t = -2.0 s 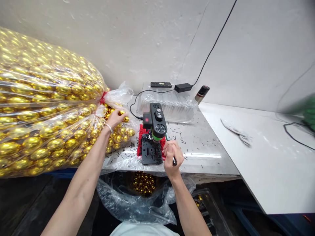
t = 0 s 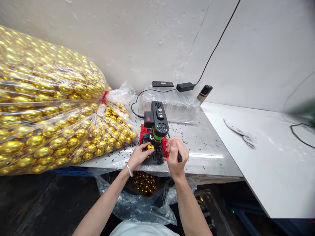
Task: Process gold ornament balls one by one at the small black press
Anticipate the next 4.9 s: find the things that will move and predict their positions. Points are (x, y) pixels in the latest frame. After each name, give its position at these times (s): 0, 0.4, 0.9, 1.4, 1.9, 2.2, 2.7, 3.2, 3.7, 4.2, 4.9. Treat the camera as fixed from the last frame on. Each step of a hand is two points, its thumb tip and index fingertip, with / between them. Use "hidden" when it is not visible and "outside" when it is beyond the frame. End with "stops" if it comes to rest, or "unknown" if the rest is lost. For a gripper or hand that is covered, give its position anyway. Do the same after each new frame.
black press lever handle: (179, 157) (178, 160) (170, 166) (179, 158) (176, 161) (175, 161) (176, 161) (180, 157) (170, 166) (172, 165) (176, 159)
gold ornament ball: (151, 147) (153, 148) (154, 149) (151, 159) hidden hidden hidden hidden hidden hidden hidden
gold ornament ball: hidden hidden hidden (145, 160) (137, 190) (140, 179) (147, 147) (152, 147) (153, 149) (154, 148) hidden
left hand: (154, 149)/(152, 144) (155, 151)/(153, 144) (156, 150)/(153, 145) (155, 162)/(152, 159) (144, 176)/(143, 180) (143, 178)/(145, 170) (145, 144)/(145, 142) (154, 149)/(152, 144) (155, 151)/(153, 144) (155, 150)/(154, 143) (128, 127)/(129, 127)
right hand: (173, 143)/(169, 153) (172, 147)/(167, 156) (168, 156)/(162, 160) (173, 144)/(168, 154) (171, 148)/(166, 156) (171, 148)/(165, 156) (171, 148)/(166, 157) (173, 142)/(169, 153) (168, 155)/(163, 160) (170, 152)/(165, 159) (171, 146)/(166, 155)

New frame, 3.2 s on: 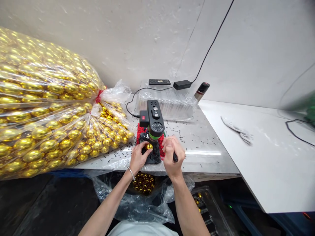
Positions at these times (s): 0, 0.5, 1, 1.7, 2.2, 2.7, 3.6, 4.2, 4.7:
black press lever handle: (175, 157) (167, 166) (169, 165) (172, 159) (171, 160) (172, 160) (171, 163) (167, 165) (172, 161)
gold ornament ball: hidden hidden hidden hidden (125, 129) (139, 146) (150, 147) (150, 147) (141, 200)
left hand: (151, 149)/(149, 143) (152, 150)/(150, 144) (152, 150)/(151, 143) (123, 127)/(125, 127) (128, 131)/(127, 129) (142, 145)/(141, 140) (153, 151)/(151, 145) (153, 150)/(151, 145) (130, 140)/(132, 136)
right hand: (169, 142)/(164, 153) (164, 155)/(159, 160) (166, 152)/(161, 159) (167, 146)/(162, 155) (166, 147)/(161, 155) (167, 147)/(162, 156) (166, 151)/(161, 159) (165, 154)/(159, 159) (168, 147)/(162, 156)

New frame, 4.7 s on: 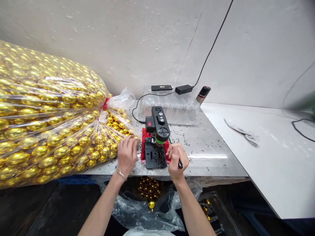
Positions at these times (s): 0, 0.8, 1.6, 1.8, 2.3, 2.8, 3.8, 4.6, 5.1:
black press lever handle: (180, 164) (180, 165) (181, 164) (180, 164) (181, 164) (180, 165) (184, 159) (180, 164) (180, 164)
gold ornament ball: hidden (140, 146) (155, 152) (155, 152) (150, 152) (157, 152) (154, 152) hidden hidden
left hand: (137, 145)/(138, 141) (146, 146)/(143, 139) (157, 153)/(155, 148) (157, 155)/(156, 149) (151, 150)/(150, 147) (158, 154)/(157, 149) (156, 156)/(155, 150) (139, 135)/(137, 133) (133, 140)/(130, 133)

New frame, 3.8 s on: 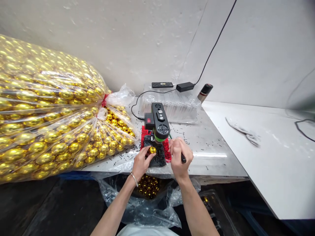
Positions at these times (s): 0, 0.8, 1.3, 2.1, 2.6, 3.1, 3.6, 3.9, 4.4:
black press lever handle: (183, 158) (179, 163) (178, 163) (178, 164) (174, 168) (173, 168) (179, 164) stops
gold ornament ball: hidden hidden (129, 137) (153, 149) (155, 149) (155, 149) (150, 187) hidden hidden
left hand: (155, 154)/(154, 148) (138, 133)/(136, 130) (131, 138)/(129, 131) (155, 151)/(153, 144) (158, 152)/(156, 146) (158, 152)/(156, 146) (142, 156)/(140, 146) (130, 134)/(129, 137) (134, 135)/(132, 130)
right hand: (175, 145)/(172, 156) (173, 148)/(169, 159) (173, 149)/(169, 159) (173, 150)/(168, 159) (170, 156)/(165, 162) (171, 156)/(166, 162) (174, 149)/(168, 158) stops

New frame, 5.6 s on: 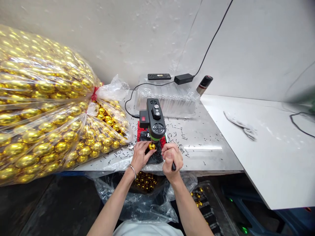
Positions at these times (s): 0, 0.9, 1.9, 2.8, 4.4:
black press lever handle: (173, 166) (181, 159) (174, 164) (176, 165) (176, 161)
gold ornament ball: (152, 147) (150, 159) hidden hidden hidden
gold ornament ball: hidden hidden (117, 128) (152, 148) (140, 218)
left hand: (154, 149)/(152, 143) (154, 163)/(150, 153) (125, 127)/(122, 121) (153, 150)/(152, 143) (129, 139)/(129, 134)
right hand: (169, 153)/(163, 160) (174, 142)/(167, 154) (170, 149)/(164, 159) (170, 150)/(165, 160) (171, 146)/(165, 156)

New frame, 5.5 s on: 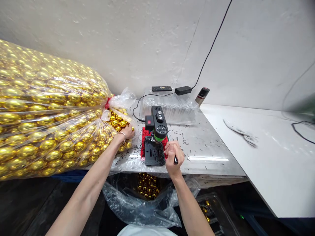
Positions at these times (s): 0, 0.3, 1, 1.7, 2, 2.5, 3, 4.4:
gold ornament ball: hidden (128, 123) (148, 148) (155, 150) (156, 151) (155, 150) hidden hidden
gold ornament ball: hidden hidden hidden hidden hidden hidden (144, 186) (156, 147)
left hand: (135, 132)/(134, 129) (130, 122)/(129, 123) (150, 147)/(150, 145) (158, 153)/(155, 147) (157, 152)/(155, 148) (158, 153)/(155, 147) (154, 185)/(152, 185) (157, 152)/(156, 146)
right hand: (171, 148)/(166, 156) (171, 148)/(166, 156) (172, 145)/(168, 154) (171, 149)/(167, 157) (169, 155)/(164, 160) (174, 146)/(169, 156) (172, 147)/(168, 156) (171, 150)/(167, 158)

